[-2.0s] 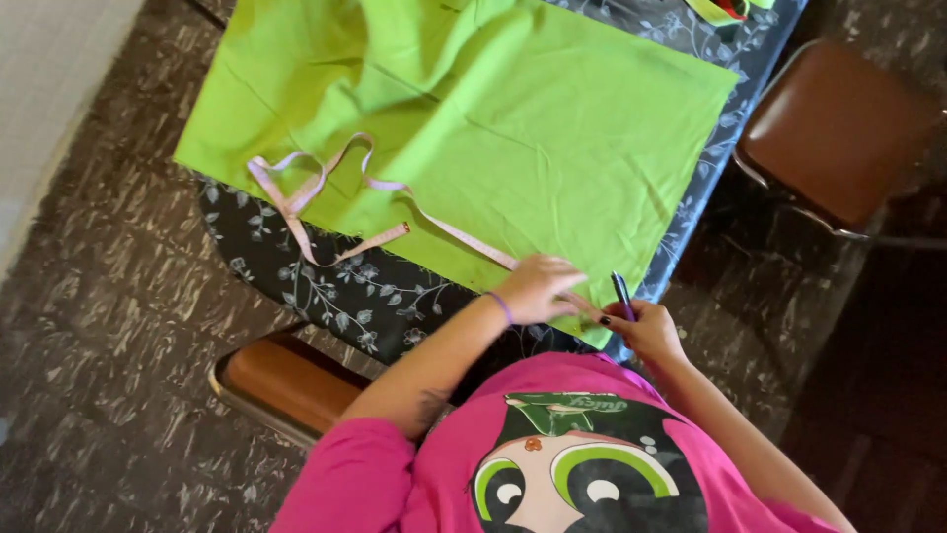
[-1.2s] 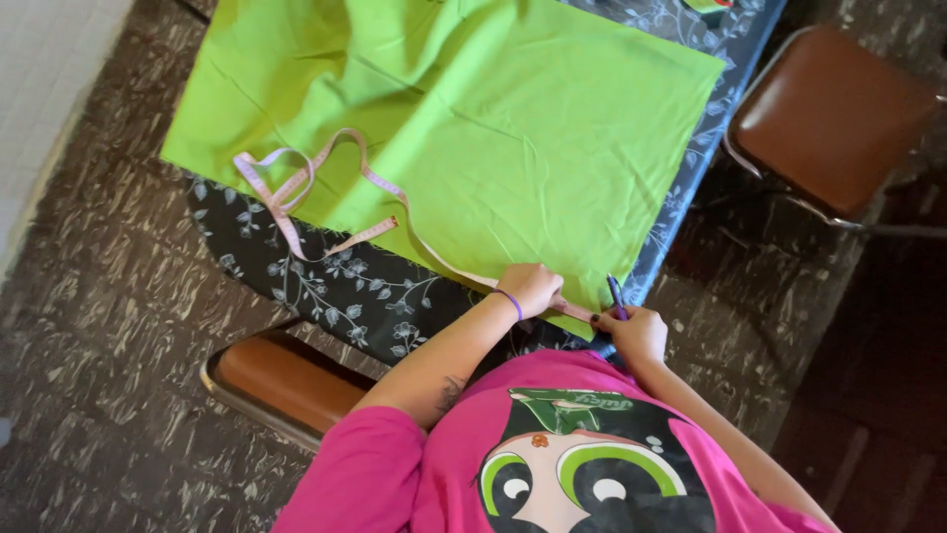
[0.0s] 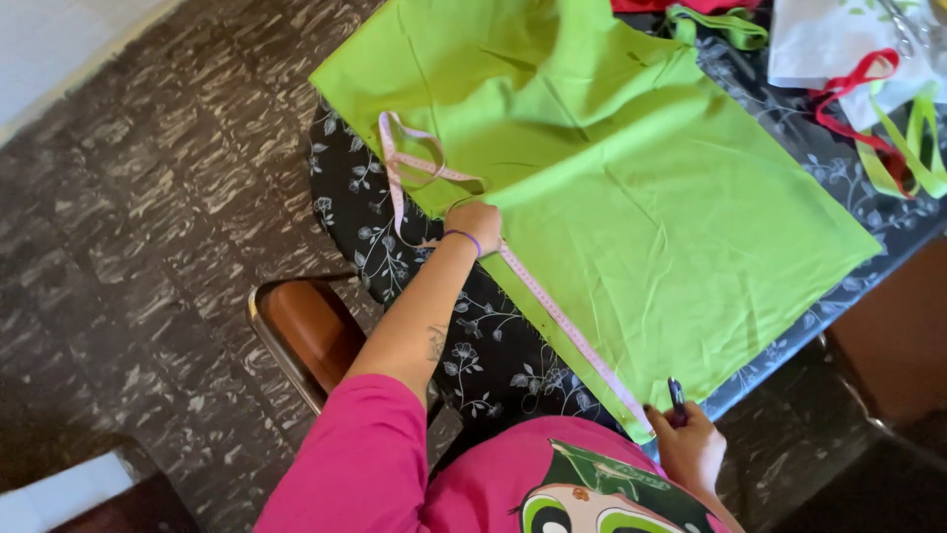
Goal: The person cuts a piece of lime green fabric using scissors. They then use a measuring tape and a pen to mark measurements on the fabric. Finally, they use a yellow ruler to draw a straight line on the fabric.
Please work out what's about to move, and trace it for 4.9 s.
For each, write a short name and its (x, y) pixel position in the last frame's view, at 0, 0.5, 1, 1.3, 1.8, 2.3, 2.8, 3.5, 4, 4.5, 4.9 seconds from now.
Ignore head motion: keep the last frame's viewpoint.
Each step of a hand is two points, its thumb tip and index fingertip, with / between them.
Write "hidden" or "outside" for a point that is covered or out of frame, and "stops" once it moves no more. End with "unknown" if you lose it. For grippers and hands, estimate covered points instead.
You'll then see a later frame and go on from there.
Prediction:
pink measuring tape: (451, 200) (436, 192) (435, 190) (435, 189) (434, 187) (459, 219) (515, 302) outside outside outside (791, 95)
purple pen: (678, 401) (557, 280) (548, 284) (557, 280) (556, 278) (628, 339) (775, 485) outside outside outside outside
left hand: (503, 244)/(486, 245) (501, 248)/(490, 231) (505, 253)/(493, 230) (505, 254)/(492, 231) (504, 250)/(491, 236) (557, 296)/(538, 305) (681, 491)/(652, 454) outside (863, 379)/(838, 327) (740, 336)/(723, 321) (767, 333)/(731, 326)
right hand: (649, 408)/(663, 431) (526, 273)/(530, 270) (517, 275)/(519, 272) (527, 270)/(527, 268) (527, 266)/(529, 265) (624, 341)/(609, 324) (733, 496)/(724, 494) outside outside outside outside

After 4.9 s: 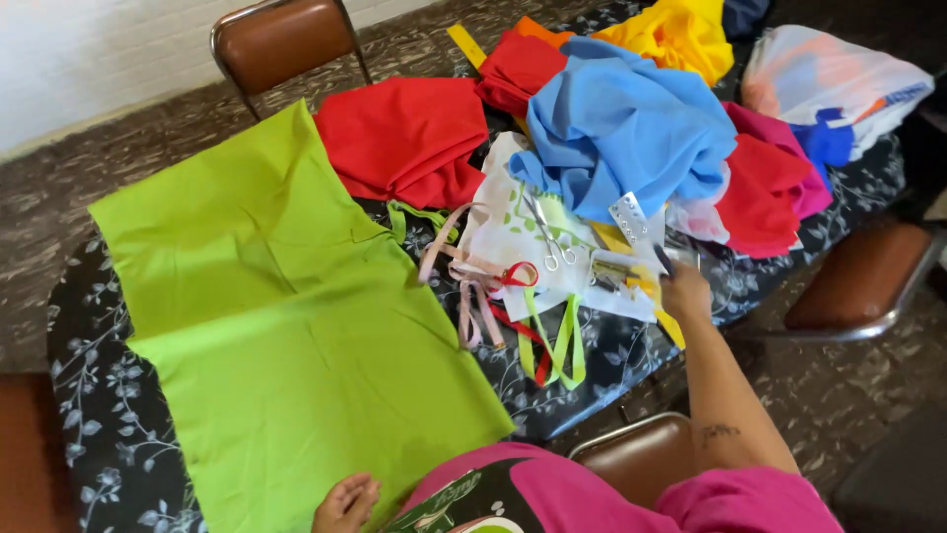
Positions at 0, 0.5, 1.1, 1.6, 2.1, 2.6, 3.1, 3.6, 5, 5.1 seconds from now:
purple pen: (664, 262) (673, 296) (693, 272) (681, 297) (631, 352) (496, 362) (506, 287) (489, 260) stops
long yellow ruler: (610, 237) (609, 239) (624, 217) (562, 194) (412, 252) (312, 408) (326, 369) (329, 349) (326, 353) (323, 353)
left hand: (374, 489)/(368, 477) (450, 431)/(440, 418) (467, 434)/(451, 419) (479, 428)/(466, 414) (410, 359)/(403, 334) (311, 427)/(310, 432) (295, 388)/(299, 392) (293, 378)/(285, 379) (305, 394)/(279, 371) (305, 394)/(279, 370)
right hand: (666, 277)/(663, 266) (665, 300)/(674, 293) (680, 299)/(690, 284) (660, 327)/(661, 311) (617, 380)/(616, 351) (504, 365)/(499, 352) (513, 292)/(499, 269) (502, 265)/(484, 245) stops

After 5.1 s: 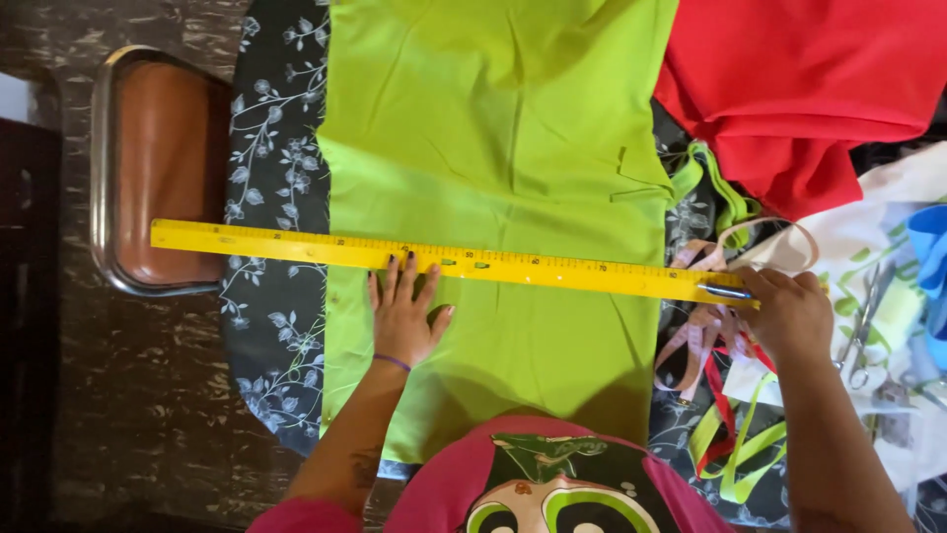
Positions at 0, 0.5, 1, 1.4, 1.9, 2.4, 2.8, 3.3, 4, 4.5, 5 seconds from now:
lime green fabric: (491, 192) (491, 192) (503, 177) (508, 182) (516, 190) (501, 187) stops
purple pen: (728, 292) (659, 208) (666, 137) (575, 274) (586, 289) (586, 290) (589, 291) (582, 290) (590, 297) (698, 307) (687, 302)
left hand: (451, 306)/(438, 262) (451, 305)/(439, 264) (449, 307)/(436, 265) (452, 306)/(438, 264) (380, 232)/(355, 195) (452, 304)/(451, 269) stops
right hand: (743, 308)/(740, 272) (645, 214)/(670, 197) (665, 153)/(677, 157) (589, 266)/(586, 239) (594, 266)/(593, 251) (594, 268)/(595, 254) (599, 272)/(598, 257) (579, 290)/(593, 260) (588, 292)/(599, 268) (715, 297)/(713, 280) (704, 294)/(699, 279)

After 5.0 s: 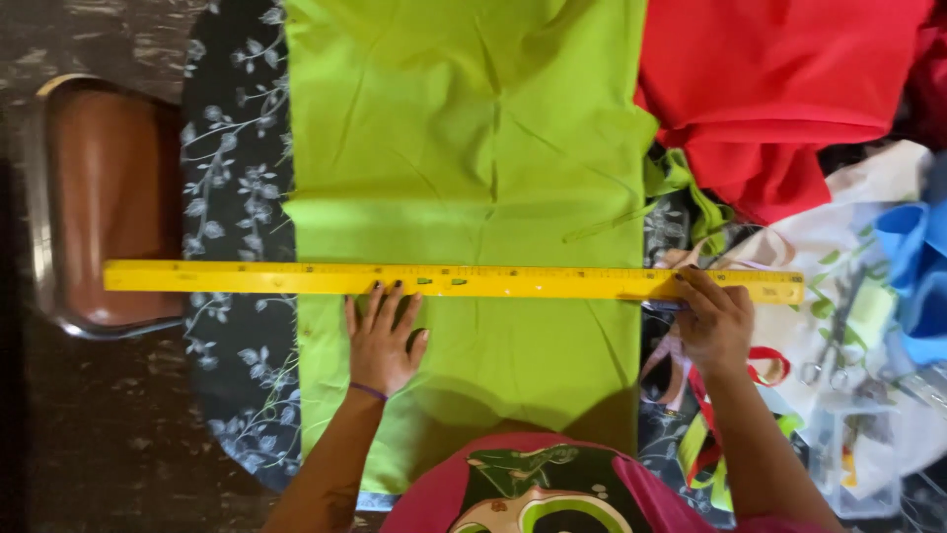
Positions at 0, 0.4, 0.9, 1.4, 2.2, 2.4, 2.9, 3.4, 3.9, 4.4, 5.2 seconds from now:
purple pen: (664, 305) (665, 309) (664, 307) (686, 267) (662, 256) (611, 258) (436, 255) (231, 277) (454, 330) (589, 292) outside
long yellow ruler: (459, 281) (459, 288) (459, 289) (441, 283) (434, 282) (426, 286) (377, 292) (393, 284) (407, 332) (456, 326) outside
left hand: (426, 327)/(423, 292) (426, 330)/(420, 294) (425, 331)/(420, 293) (424, 327)/(422, 291) (425, 327)/(421, 291) (423, 328)/(420, 291) (422, 327)/(419, 290) (430, 326)/(421, 305) (425, 327)/(421, 303) (410, 406)/(413, 389) (413, 517)/(414, 503)
right hand: (680, 296)/(674, 281) (697, 295)/(676, 286) (694, 299)/(677, 287) (684, 260)/(678, 259) (652, 253)/(654, 254) (605, 252)/(614, 255) (447, 262)/(458, 250) (238, 282)/(255, 273) (492, 318)/(480, 307) (613, 298)/(610, 279) outside

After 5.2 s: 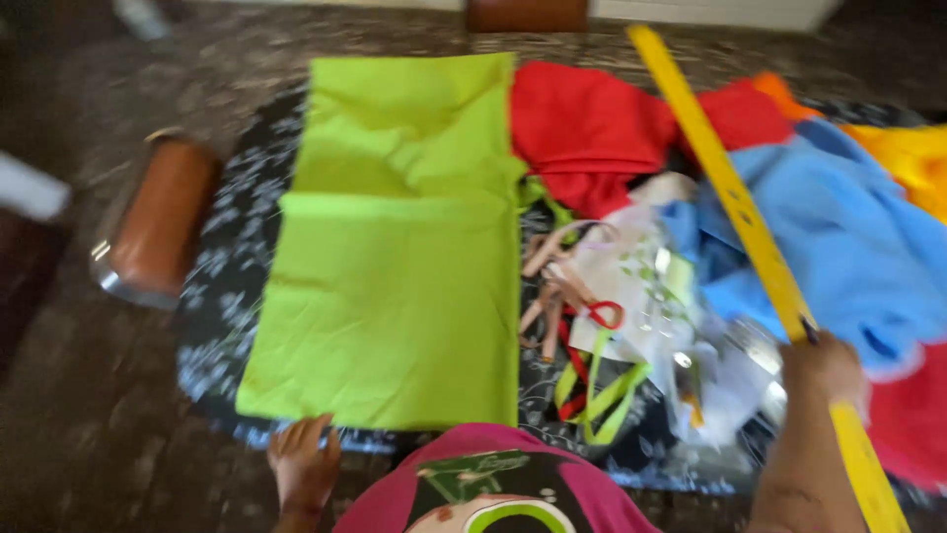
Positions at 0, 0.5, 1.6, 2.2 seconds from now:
lime green fabric: (400, 244) (400, 244) (434, 243) (419, 244)
purple pen: (809, 332) (632, 304) (602, 330) (602, 330)
long yellow ruler: (772, 274) (713, 242) stops
silver scissors: (656, 289) (656, 289) hidden (540, 401)
left hand: (328, 430)/(331, 417) (330, 459)/(332, 443) (280, 399)/(271, 404) (262, 413)/(256, 409)
right hand: (792, 350)/(815, 343) (644, 319)/(637, 303) (635, 325)/(642, 322) (529, 430)/(544, 430)

